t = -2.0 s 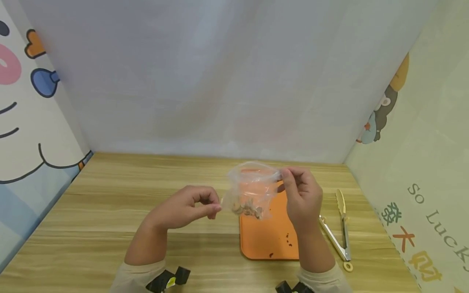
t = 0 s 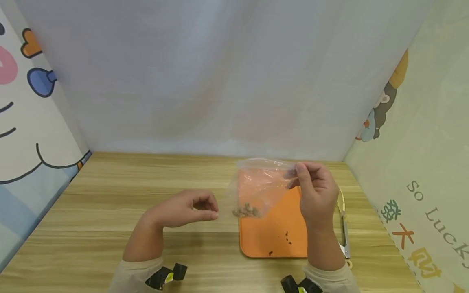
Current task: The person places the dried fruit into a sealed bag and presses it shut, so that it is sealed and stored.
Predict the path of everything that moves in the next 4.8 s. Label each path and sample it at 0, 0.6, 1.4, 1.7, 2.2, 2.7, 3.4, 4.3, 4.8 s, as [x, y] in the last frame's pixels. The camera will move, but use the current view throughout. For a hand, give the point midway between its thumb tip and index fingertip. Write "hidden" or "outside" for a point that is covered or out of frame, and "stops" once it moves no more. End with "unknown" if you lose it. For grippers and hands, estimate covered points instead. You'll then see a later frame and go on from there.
clear zip bag with dried fruit: [254, 190] [239, 200] [221, 201] [208, 192] [206, 186] [203, 184] [200, 184] [202, 185] [212, 202]
left hand: [215, 209] [211, 181] [197, 181] [177, 172] [172, 171] [163, 168] [153, 164] [161, 167] [179, 178]
right hand: [291, 166] [268, 174] [258, 173] [236, 192] [229, 207] [234, 209] [238, 207] [238, 209] [251, 189]

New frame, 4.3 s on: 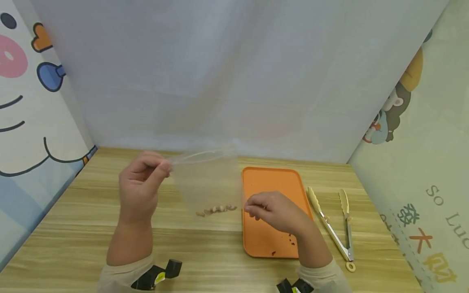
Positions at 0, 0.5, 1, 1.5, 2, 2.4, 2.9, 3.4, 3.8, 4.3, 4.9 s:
clear zip bag with dried fruit: [209, 183] [218, 200] [230, 207] [230, 204] [235, 204] stops
left hand: [169, 165] [187, 176] [204, 182] [206, 183] [207, 187] [208, 186] [210, 187] stops
right hand: [243, 208] [257, 189] [259, 189] [260, 190] [260, 187] [261, 188] [262, 187] [260, 188] [256, 191] stops

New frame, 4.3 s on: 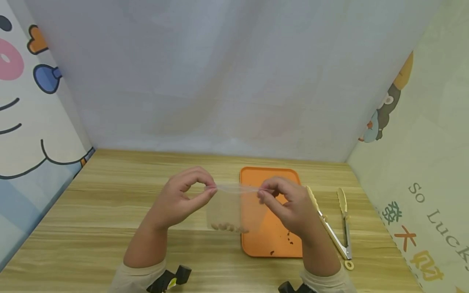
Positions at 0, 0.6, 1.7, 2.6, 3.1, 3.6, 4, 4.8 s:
left hand: [213, 189] [213, 189] [219, 191] [222, 194] [216, 184] [220, 185] stops
right hand: [256, 191] [255, 191] [253, 193] [251, 195] [244, 186] [242, 188] stops

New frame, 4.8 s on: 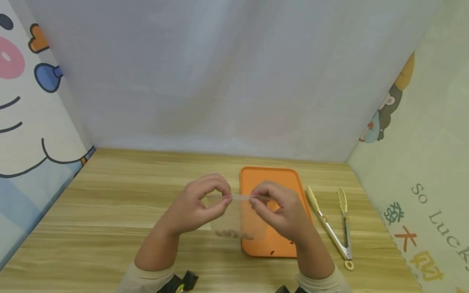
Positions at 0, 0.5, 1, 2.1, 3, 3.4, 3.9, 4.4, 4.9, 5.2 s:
clear zip bag with dried fruit: [238, 217] [238, 217] [239, 220] [240, 221] [238, 218] [236, 215] [237, 212] stops
left hand: [227, 198] [230, 197] [233, 199] [236, 201] [229, 199] [221, 195] [213, 191] [209, 188] stops
right hand: [248, 197] [245, 198] [245, 199] [243, 200] [247, 200] [254, 197] [260, 193] [266, 190] stops

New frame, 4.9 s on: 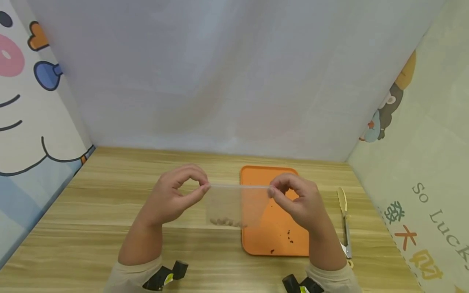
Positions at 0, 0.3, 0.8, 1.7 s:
clear zip bag with dried fruit: [235, 206] [234, 207] [226, 217] [217, 217]
left hand: [207, 186] [204, 187] [197, 198] [196, 183]
right hand: [266, 188] [265, 188] [258, 197] [240, 186]

